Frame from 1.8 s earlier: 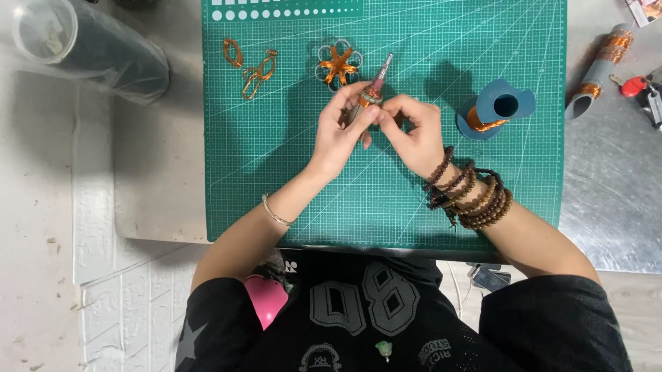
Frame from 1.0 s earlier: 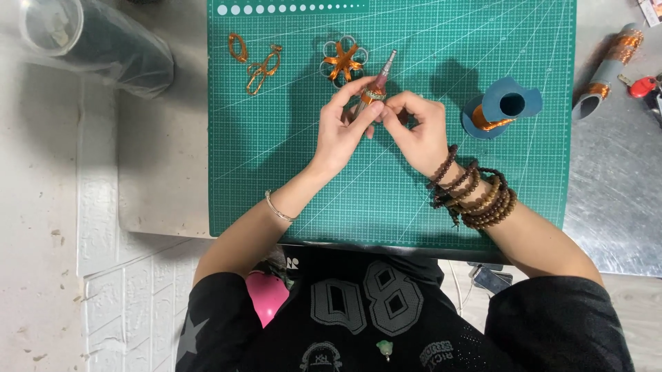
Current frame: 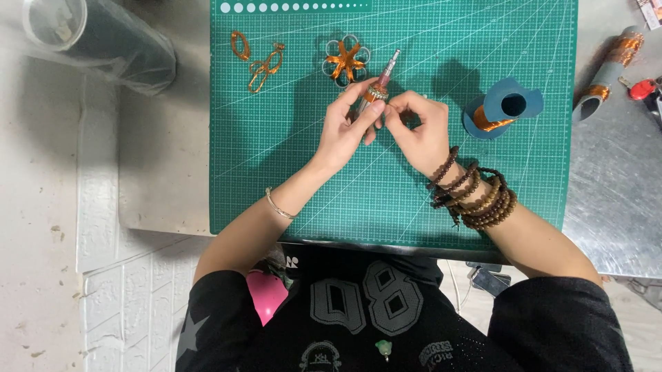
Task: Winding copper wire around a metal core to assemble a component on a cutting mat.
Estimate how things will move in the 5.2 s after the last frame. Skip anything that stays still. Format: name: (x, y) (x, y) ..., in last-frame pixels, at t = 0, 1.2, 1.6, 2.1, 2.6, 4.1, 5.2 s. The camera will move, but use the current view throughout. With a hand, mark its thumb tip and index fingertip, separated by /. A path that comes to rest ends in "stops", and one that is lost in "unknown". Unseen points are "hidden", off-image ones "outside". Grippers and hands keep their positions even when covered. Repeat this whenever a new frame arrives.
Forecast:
copper-wound metal rotor core: (376, 95) (376, 98) (375, 99) (377, 99) (380, 94) (377, 98) (331, 65)
blue spool of copper wire: (500, 110) (500, 110) (500, 110) (500, 110) (500, 110) (500, 110) (476, 133)
left hand: (380, 105)/(382, 81) (374, 107)/(383, 78) (372, 109)/(383, 83) (367, 95)/(383, 80) (382, 103)/(384, 73) (374, 98)/(384, 80) (337, 75)/(333, 44)
right hand: (385, 104)/(383, 115) (386, 105)/(387, 118) (385, 106)/(385, 119) (385, 107)/(385, 118) (386, 105)/(390, 118) (384, 106)/(383, 120) (480, 112)/(501, 123)

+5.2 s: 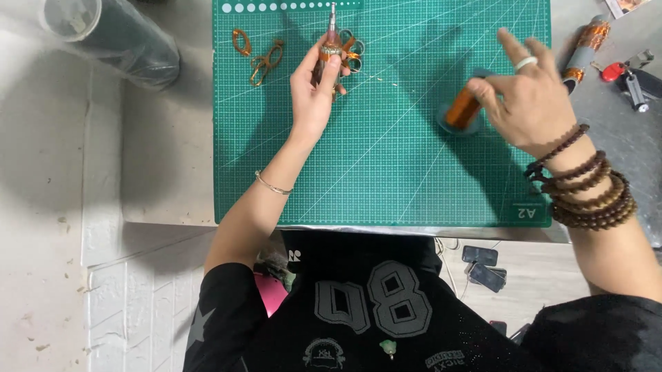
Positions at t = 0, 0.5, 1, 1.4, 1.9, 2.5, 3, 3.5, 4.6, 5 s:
copper-wound metal rotor core: (330, 52) (316, 48) (297, 43) (288, 38) (343, 63) (349, 73) (351, 78) (357, 71) (354, 76) (353, 78)
blue spool of copper wire: (467, 104) (497, 114) (509, 111) (526, 104) (523, 99) stops
left hand: (336, 59)/(331, 33) (322, 50)/(320, 28) (302, 43)/(305, 26) (287, 38)/(293, 21) (344, 67)/(348, 42) (349, 84)/(365, 57) (349, 86)/(369, 67) (347, 69)/(361, 52) (350, 82)/(370, 64) (350, 79)/(371, 69)
right hand: (469, 89)/(489, 102) (497, 105)/(514, 112) (514, 115)/(528, 111) (533, 120)/(543, 106) (355, 84)/(358, 84) (362, 81)/(367, 100) (362, 84)/(368, 102) (365, 75)/(368, 91) (365, 81)/(368, 96) (361, 83)/(362, 97)

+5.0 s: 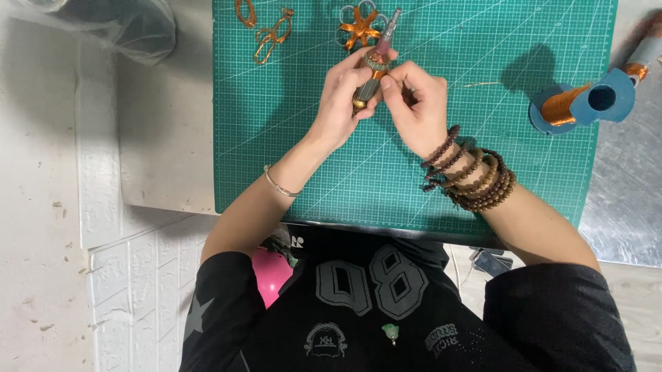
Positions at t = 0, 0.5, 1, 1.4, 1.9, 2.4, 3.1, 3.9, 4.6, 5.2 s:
copper-wound metal rotor core: (373, 68) (370, 73) (379, 67) (378, 67) (379, 67) (383, 63) stops
left hand: (370, 70)/(396, 59) (367, 75)/(391, 64) (369, 60)/(400, 41) (373, 77)/(396, 47) (375, 66)/(398, 48) (373, 59)/(393, 36) (377, 63)/(395, 39) (384, 68)/(394, 48) (372, 58)/(390, 48) (377, 61)/(392, 43)
right hand: (383, 76)/(383, 92) (380, 81)/(382, 99) (390, 75)/(390, 91) (389, 75)/(391, 92) (388, 77)/(390, 92) (393, 69)/(395, 88) (391, 73)/(394, 90) (392, 70)/(394, 89) (389, 72)/(390, 90) (391, 73)/(396, 93)

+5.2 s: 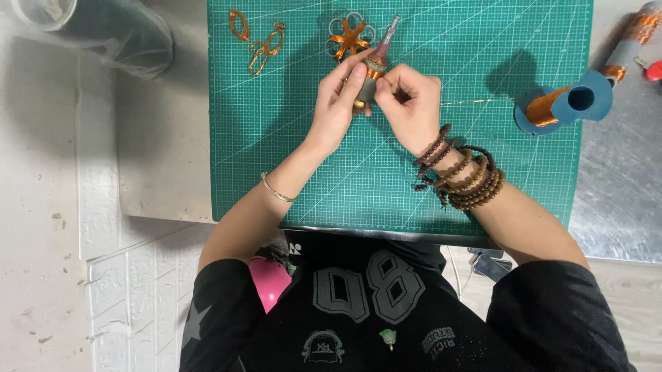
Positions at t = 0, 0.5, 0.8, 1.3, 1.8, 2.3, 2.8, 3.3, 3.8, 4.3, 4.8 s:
copper-wound metal rotor core: (373, 70) (370, 68) (372, 70) (366, 73) (367, 73) (359, 79) (359, 80) (366, 74) (371, 68) (365, 68) (362, 70)
left hand: (364, 70)/(378, 52) (372, 74)/(374, 46) (364, 69)/(378, 49) (366, 84)/(377, 60) (367, 70)/(382, 59) (358, 82)/(377, 68) (358, 84)/(376, 72) (356, 70)/(386, 50) (374, 79)/(384, 47) (379, 77)/(374, 51) (376, 82)/(369, 53)
right hand: (379, 81)/(384, 100) (379, 78)/(384, 97) (380, 81)/(387, 99) (376, 84)/(378, 101) (375, 83)/(379, 100) (369, 88)/(370, 103) (369, 91)/(374, 108) (378, 83)/(383, 101) (382, 77)/(384, 95) (388, 68)/(386, 61) (376, 77)/(375, 75)

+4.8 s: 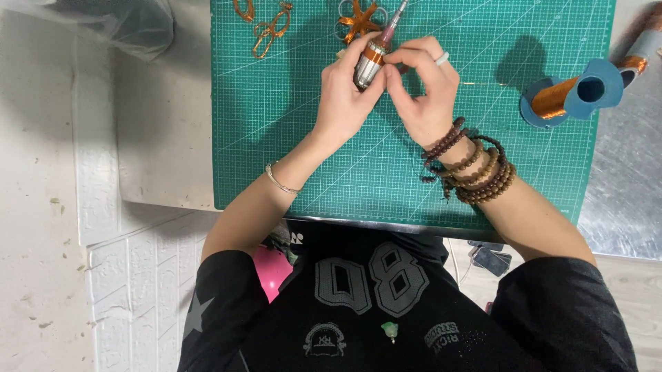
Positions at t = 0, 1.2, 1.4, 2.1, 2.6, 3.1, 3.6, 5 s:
left hand: (387, 67)/(381, 36) (390, 63)/(390, 35) (385, 65)/(395, 39) (372, 73)/(390, 44) (389, 66)/(393, 38) (393, 65)/(384, 37) (389, 67)/(384, 37) (367, 57)/(392, 46)
right hand: (389, 61)/(388, 59) (397, 61)/(396, 64) (392, 62)/(397, 67) (388, 70)/(393, 73) (390, 64)/(396, 68) (401, 65)/(389, 59) (394, 65)/(386, 61) (383, 69)/(388, 77)

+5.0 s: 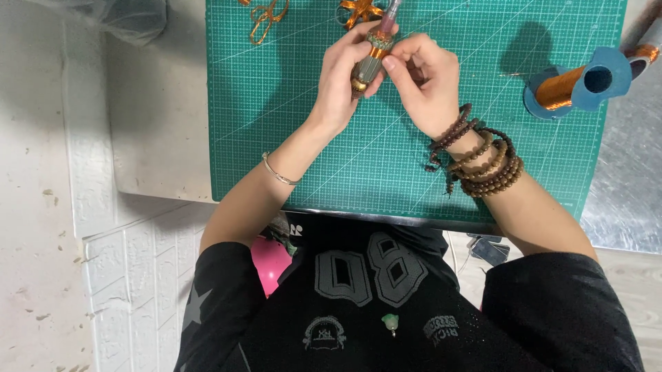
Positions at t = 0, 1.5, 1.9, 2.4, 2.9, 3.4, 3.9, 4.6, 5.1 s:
copper-wound metal rotor core: (375, 51) (377, 47) (378, 47) (382, 43) (381, 38) (381, 38) (382, 39) (380, 42) (385, 39)
left hand: (369, 43)/(396, 31) (371, 40)/(398, 27) (375, 43)/(400, 25) (379, 39)/(396, 11) (381, 42)/(393, 12) (372, 36)/(390, 17) (388, 50)/(401, 17) (374, 34)/(402, 25) (385, 42)/(403, 25)

